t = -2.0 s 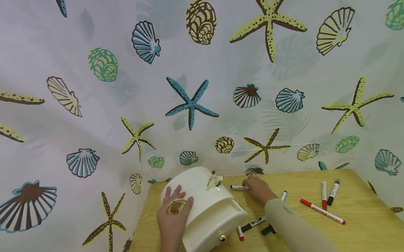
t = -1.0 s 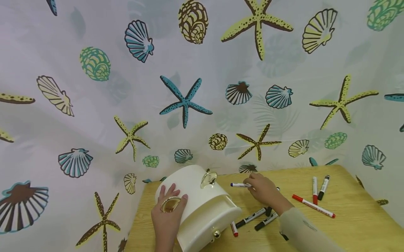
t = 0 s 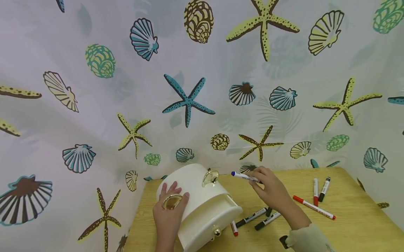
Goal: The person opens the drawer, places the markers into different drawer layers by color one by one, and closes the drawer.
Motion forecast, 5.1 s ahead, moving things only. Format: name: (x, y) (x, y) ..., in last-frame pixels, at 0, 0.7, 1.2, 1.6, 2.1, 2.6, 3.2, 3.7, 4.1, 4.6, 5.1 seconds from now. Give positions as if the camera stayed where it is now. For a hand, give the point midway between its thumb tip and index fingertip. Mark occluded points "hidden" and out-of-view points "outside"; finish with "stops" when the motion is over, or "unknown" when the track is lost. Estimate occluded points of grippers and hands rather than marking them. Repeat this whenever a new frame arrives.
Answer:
blue-capped white marker: (248, 178) (235, 183) (214, 201) (207, 222) (201, 230) (201, 230) (201, 230) (201, 230) (201, 230) (201, 230) hidden
right hand: (245, 177) (233, 182) (217, 199) (212, 204) (220, 209) (224, 223) (223, 230) (219, 235) (216, 232) (213, 230) (209, 224)

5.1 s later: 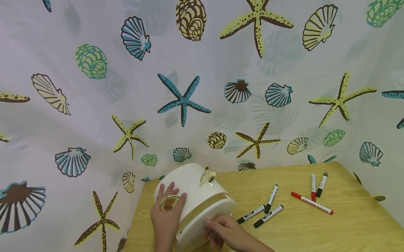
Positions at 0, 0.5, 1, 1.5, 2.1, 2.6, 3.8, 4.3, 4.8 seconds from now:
right hand: (208, 223) (204, 220) (203, 217) (206, 222) (211, 224) (209, 225) (208, 226) (211, 230) (214, 233)

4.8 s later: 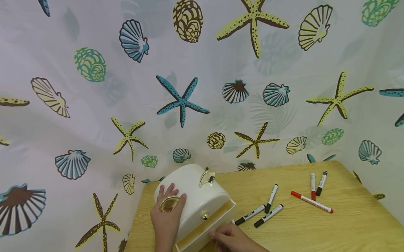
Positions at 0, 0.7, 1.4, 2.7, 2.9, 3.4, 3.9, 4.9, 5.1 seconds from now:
right hand: (214, 234) (217, 238) (222, 237) (256, 219) (256, 218) (255, 220) (253, 221) (252, 215) (250, 213)

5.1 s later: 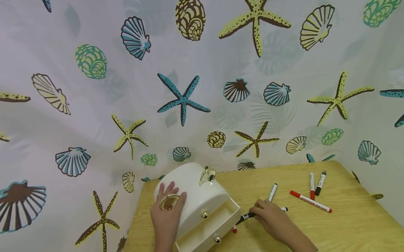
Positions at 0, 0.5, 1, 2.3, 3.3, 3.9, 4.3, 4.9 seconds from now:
black-capped white marker: (268, 212) (265, 202) (259, 199) (226, 215) (210, 226) stops
right hand: (250, 212) (246, 204) (242, 201) (213, 224) (211, 225) (222, 217) (229, 209) (236, 202)

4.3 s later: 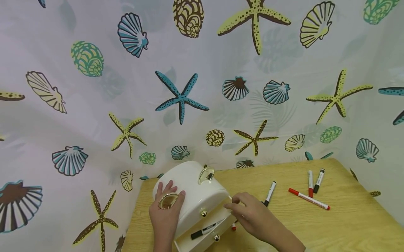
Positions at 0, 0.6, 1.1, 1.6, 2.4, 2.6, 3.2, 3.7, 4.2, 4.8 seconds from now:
right hand: (228, 208) (235, 201) (238, 202) (238, 205) (238, 210) stops

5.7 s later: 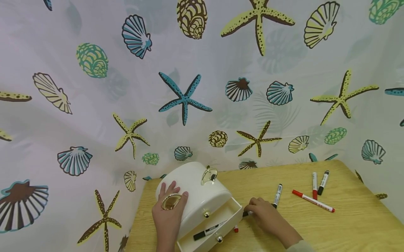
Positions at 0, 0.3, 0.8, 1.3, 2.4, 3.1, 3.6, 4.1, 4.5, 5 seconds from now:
black-capped white marker: (256, 212) (257, 211) (259, 207) (258, 203) (256, 196) (250, 194) (239, 203) (228, 209) (224, 211) (202, 224)
right hand: (245, 209) (246, 209) (248, 206) (248, 201) (247, 194) (240, 195) (231, 205) (220, 210) (215, 211) (221, 209)

